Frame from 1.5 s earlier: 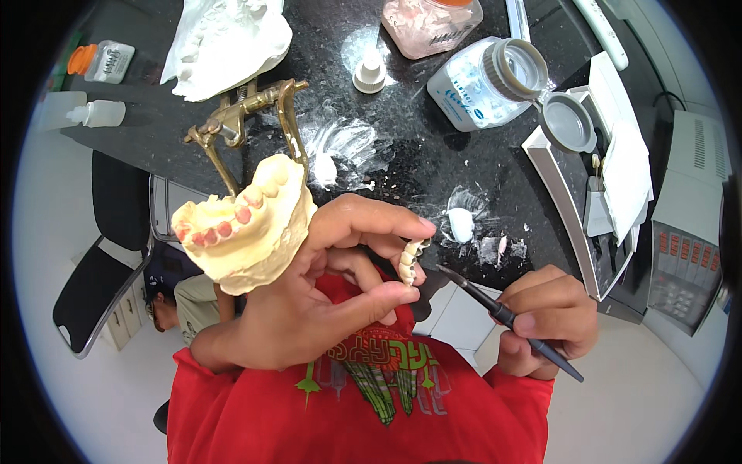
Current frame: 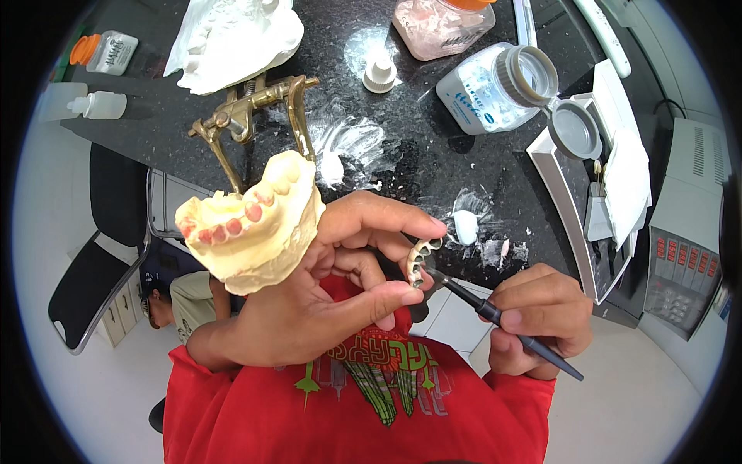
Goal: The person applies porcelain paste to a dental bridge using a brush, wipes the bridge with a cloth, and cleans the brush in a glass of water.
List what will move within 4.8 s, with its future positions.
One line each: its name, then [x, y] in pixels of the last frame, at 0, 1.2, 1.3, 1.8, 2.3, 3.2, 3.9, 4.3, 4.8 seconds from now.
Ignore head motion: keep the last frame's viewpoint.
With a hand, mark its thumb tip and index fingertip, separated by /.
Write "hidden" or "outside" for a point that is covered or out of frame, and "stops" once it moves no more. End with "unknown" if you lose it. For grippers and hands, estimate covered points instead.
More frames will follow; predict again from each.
curved porcelain and metal dental bridge: [416, 258] [413, 258] [413, 259] [415, 283] [418, 270] [434, 268] stops
dark-handled porcelain brush: [504, 322] [509, 321] [520, 322] [558, 315] [554, 309] [513, 330] stops
left hand: [409, 297]/[420, 225] [408, 293]/[417, 224] [410, 292]/[419, 220] [410, 307]/[425, 244] [411, 292]/[430, 236] [414, 290]/[446, 245] stops
right hand: [470, 335]/[503, 316] [485, 333]/[515, 319] [509, 332]/[528, 317] [532, 295]/[552, 287] [530, 291]/[550, 285] [481, 335]/[512, 319] [477, 333]/[505, 317] [477, 333]/[506, 318] [478, 340]/[508, 323]

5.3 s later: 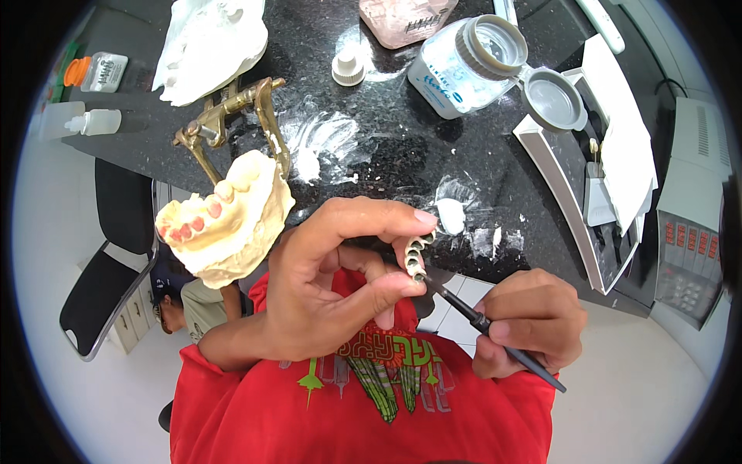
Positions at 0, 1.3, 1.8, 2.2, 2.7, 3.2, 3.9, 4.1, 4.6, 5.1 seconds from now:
curved porcelain and metal dental bridge: [414, 255] [403, 253] [388, 251] [390, 240] [406, 238] [408, 239] [409, 244] [409, 244] [394, 242] [395, 241]
dark-handled porcelain brush: [493, 332] [569, 301] [558, 300] [556, 297] [500, 326] [488, 320] [496, 321] [547, 304] stops
left hand: [405, 278]/[407, 209] [405, 292]/[400, 213] [402, 280]/[380, 209] [407, 267]/[381, 200] [418, 254]/[400, 202] [418, 252]/[401, 202] [422, 258]/[400, 201] [423, 262]/[402, 198] [412, 266]/[388, 191] [414, 265]/[387, 191]
right hand: [461, 336]/[490, 325] [554, 288]/[564, 275] [532, 284]/[551, 277] [532, 284]/[552, 277] [470, 328]/[492, 318] [457, 313]/[481, 307] [470, 322]/[496, 310] [521, 303]/[545, 290] [522, 290]/[546, 286] [519, 288]/[542, 284]

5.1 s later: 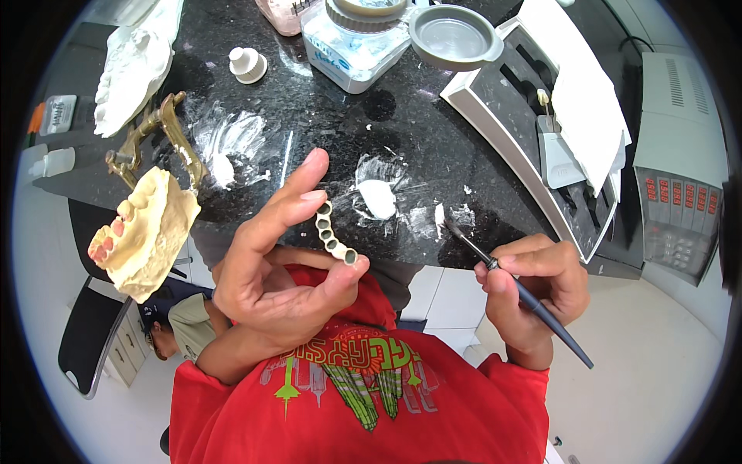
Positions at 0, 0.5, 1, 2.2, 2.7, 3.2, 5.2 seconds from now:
curved porcelain and metal dental bridge: [328, 237] [340, 235] [345, 235] hidden [344, 238] hidden [343, 235]
dark-handled porcelain brush: [517, 287] [464, 316] [436, 319] [434, 316] [436, 317] [435, 315] [542, 308]
left hand: [357, 259]/[308, 185] [363, 253]/[319, 185] [369, 256]/[327, 186] unknown
right hand: [482, 269]/[506, 261] [443, 318]/[463, 307] [421, 308]/[444, 295] [423, 305]/[447, 291] [423, 305]/[447, 291] [423, 305]/[446, 291] [520, 288]/[559, 262]

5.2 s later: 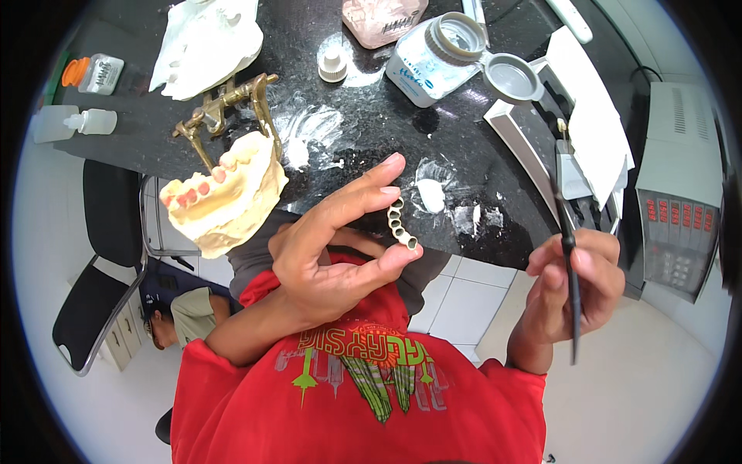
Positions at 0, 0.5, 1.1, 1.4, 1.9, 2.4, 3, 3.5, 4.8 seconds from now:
curved porcelain and metal dental bridge: [397, 224] [377, 271] [376, 265] [384, 256] [391, 275] [415, 268] [410, 272] [406, 262] [453, 206]
dark-handled porcelain brush: [570, 264] [573, 207] [505, 175] [505, 168] [520, 182] stops
left hand: [405, 241]/[387, 181] [372, 322]/[390, 215] [310, 274]/[421, 227] [316, 254]/[426, 223] [372, 323]/[418, 223] [426, 298]/[424, 229] [419, 315]/[427, 221] [360, 282]/[438, 226] [393, 266]/[404, 252]
right hand: [544, 273]/[574, 251] [561, 230]/[577, 201] [531, 212]/[533, 185] [526, 204]/[532, 181] [537, 215]/[547, 205] [459, 283]/[443, 276] [464, 276]/[485, 264] [452, 263]/[469, 252] [491, 217]/[510, 217]

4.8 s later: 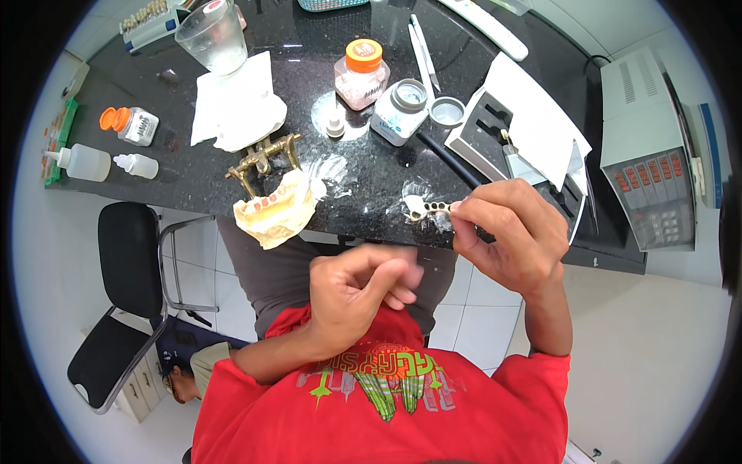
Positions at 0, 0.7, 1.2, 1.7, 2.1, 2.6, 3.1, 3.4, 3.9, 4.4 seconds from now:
curved porcelain and metal dental bridge: [430, 209] [449, 230] [453, 242] [408, 251] [393, 246] [383, 260] [371, 273] [368, 276] [372, 275] [371, 261]
dark-handled porcelain brush: [464, 173] [464, 173] [464, 173] [471, 180] [568, 230] [532, 243] [521, 242] [520, 238] [523, 237] [486, 246]
left hand: [397, 266]/[405, 258] [404, 235]/[434, 237] [409, 240]/[434, 239] [391, 260]/[394, 250] [379, 249]/[376, 241] [371, 262]/[366, 252] [365, 272]/[352, 260] [365, 278]/[348, 261] [366, 276]/[352, 262] [354, 266]/[355, 254]
right hand: [462, 213]/[469, 205] [474, 229]/[476, 220] [479, 242]/[479, 232] [497, 204]/[492, 180] [538, 222]/[551, 210] [508, 237]/[511, 226] [492, 243]/[501, 231] [496, 238]/[504, 230] [495, 242]/[502, 229] [480, 270]/[491, 244]

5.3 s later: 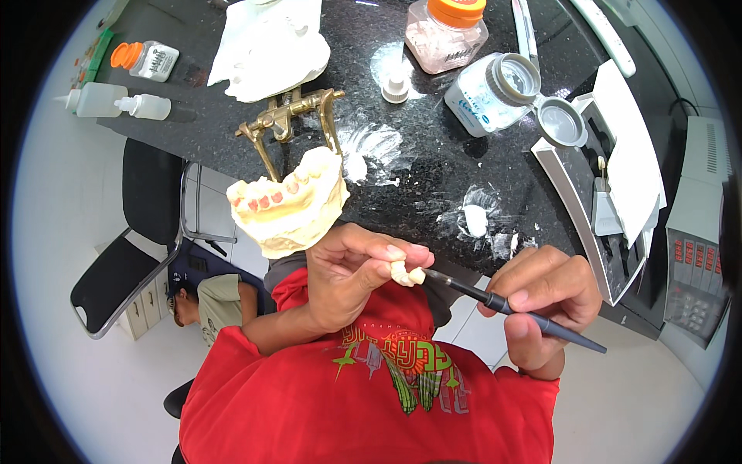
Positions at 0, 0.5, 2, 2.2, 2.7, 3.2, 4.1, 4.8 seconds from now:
curved porcelain and metal dental bridge: [406, 275] hidden [383, 278] [376, 277] [370, 275] [364, 272] [376, 236] [387, 235]
dark-handled porcelain brush: [514, 311] [514, 310] [576, 301] [574, 301] [573, 302] [578, 306] [470, 306] [461, 305]
right hand: [493, 315]/[516, 294] [493, 316]/[515, 293] [549, 278]/[560, 272] [550, 276]/[558, 271] [543, 279]/[555, 273] [547, 288]/[563, 274] [440, 319]/[483, 310] [445, 314]/[476, 309]

